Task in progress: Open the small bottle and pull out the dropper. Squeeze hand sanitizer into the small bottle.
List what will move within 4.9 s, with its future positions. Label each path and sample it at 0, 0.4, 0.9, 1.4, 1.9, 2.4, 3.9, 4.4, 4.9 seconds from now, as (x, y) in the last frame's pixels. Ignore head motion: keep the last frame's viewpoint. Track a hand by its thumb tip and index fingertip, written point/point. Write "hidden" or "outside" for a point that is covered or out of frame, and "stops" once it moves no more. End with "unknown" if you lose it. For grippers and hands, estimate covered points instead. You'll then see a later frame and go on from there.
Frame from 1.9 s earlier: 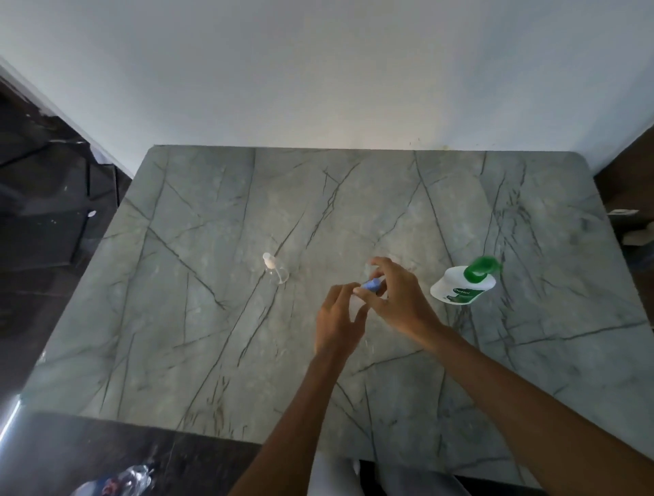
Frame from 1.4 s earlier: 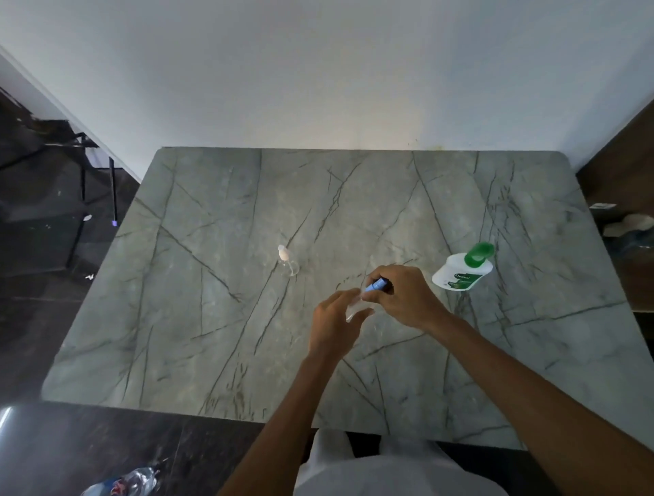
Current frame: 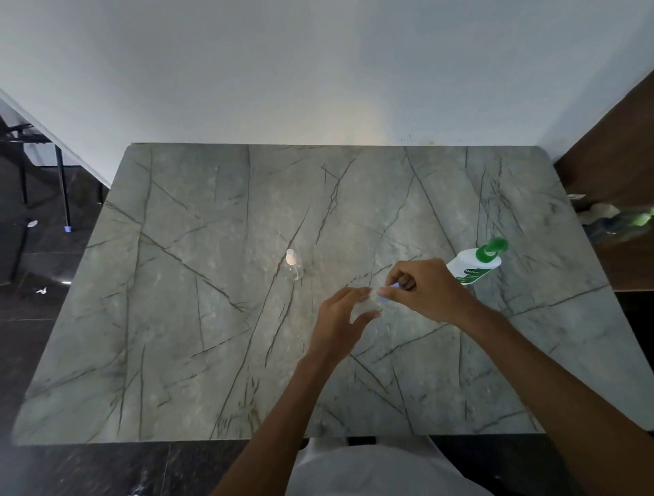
small clear plastic bottle: (364, 309) (365, 307) (366, 308) (366, 308) (345, 306) (315, 316) (312, 322) (338, 326) (377, 345)
blue spray top with dip tube: (388, 292) (389, 290) (392, 290) (396, 289) (409, 267) (356, 259) (337, 276) (330, 279) (330, 279)
left hand: (378, 313)/(370, 290) (379, 310)/(372, 289) (379, 312)/(372, 292) (379, 314)/(373, 292) (355, 315)/(343, 295) (331, 319)/(319, 301) (326, 327)/(317, 307) (351, 332)/(342, 313) (393, 350)/(384, 331)
right hand: (378, 289)/(390, 286) (375, 286)/(388, 283) (374, 286)/(387, 286) (372, 291)/(388, 295) (399, 277)/(401, 265) (353, 261)/(355, 256) (337, 291)/(348, 262) (431, 293)/(448, 282) (478, 263)/(498, 232)

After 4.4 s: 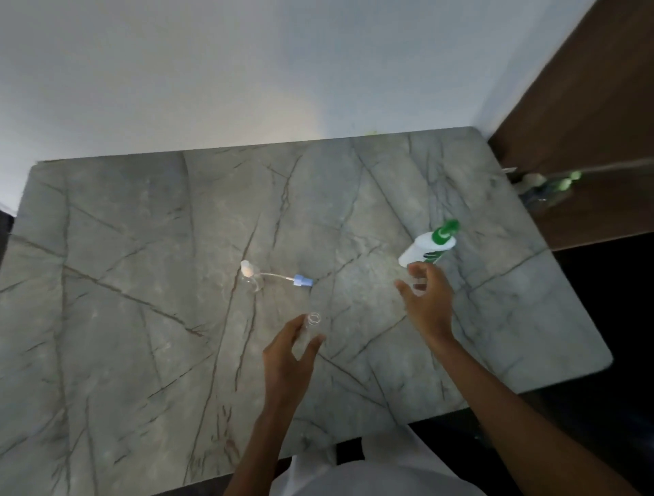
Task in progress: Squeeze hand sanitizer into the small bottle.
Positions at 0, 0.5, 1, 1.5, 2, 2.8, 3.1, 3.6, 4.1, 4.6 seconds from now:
small clear plastic bottle: (308, 333) (350, 346) (374, 371) (378, 372) (362, 329) (359, 324) (352, 334) stops
white sanitizer bottle with green pump: (427, 248) (438, 251) (442, 254) (442, 254) (429, 289) (422, 329) (421, 345) (413, 352) stops
left hand: (322, 337)/(310, 319) (366, 349)/(355, 331) (391, 369)/(376, 351) (395, 370)/(378, 352) (380, 328)/(362, 312) (371, 328)/(361, 313) (365, 339)/(355, 320) (366, 339)/(358, 317) stops
right hand: (396, 282)/(410, 269) (435, 246)/(449, 213) (440, 231)/(445, 224) (431, 260)/(447, 219) (419, 286)/(433, 247) (401, 322)/(422, 299) (392, 341)/(398, 314) (382, 343)/(385, 324) (375, 343)/(382, 330) (377, 345)/(380, 328)

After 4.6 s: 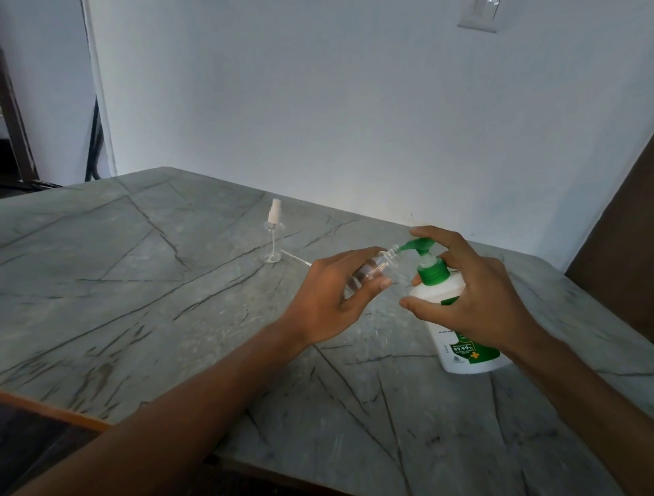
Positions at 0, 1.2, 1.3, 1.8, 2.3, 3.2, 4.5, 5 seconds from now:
right hand: (402, 306)/(414, 235) (396, 301)/(412, 238) (395, 301)/(412, 243) (398, 302)/(412, 233) (397, 300)/(415, 249) (401, 300)/(419, 249) (399, 308)/(416, 236) (396, 312)/(414, 235)

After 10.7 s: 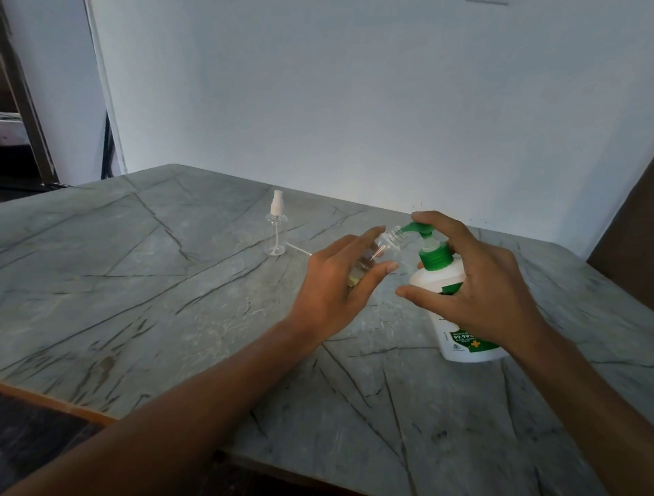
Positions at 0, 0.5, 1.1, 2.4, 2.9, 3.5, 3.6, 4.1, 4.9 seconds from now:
left hand: (393, 260)/(381, 225) (396, 269)/(384, 233) (392, 258)/(378, 222) (379, 262)/(369, 225) (379, 258)/(368, 222) (380, 258)/(368, 224) (381, 262)/(370, 227) (379, 257)/(368, 222) (384, 260)/(372, 225)
right hand: (400, 295)/(418, 216) (405, 294)/(422, 230) (397, 289)/(414, 214) (389, 290)/(405, 225) (392, 289)/(410, 207) (391, 296)/(405, 223) (390, 294)/(407, 229) (391, 293)/(406, 215) (394, 291)/(410, 217)

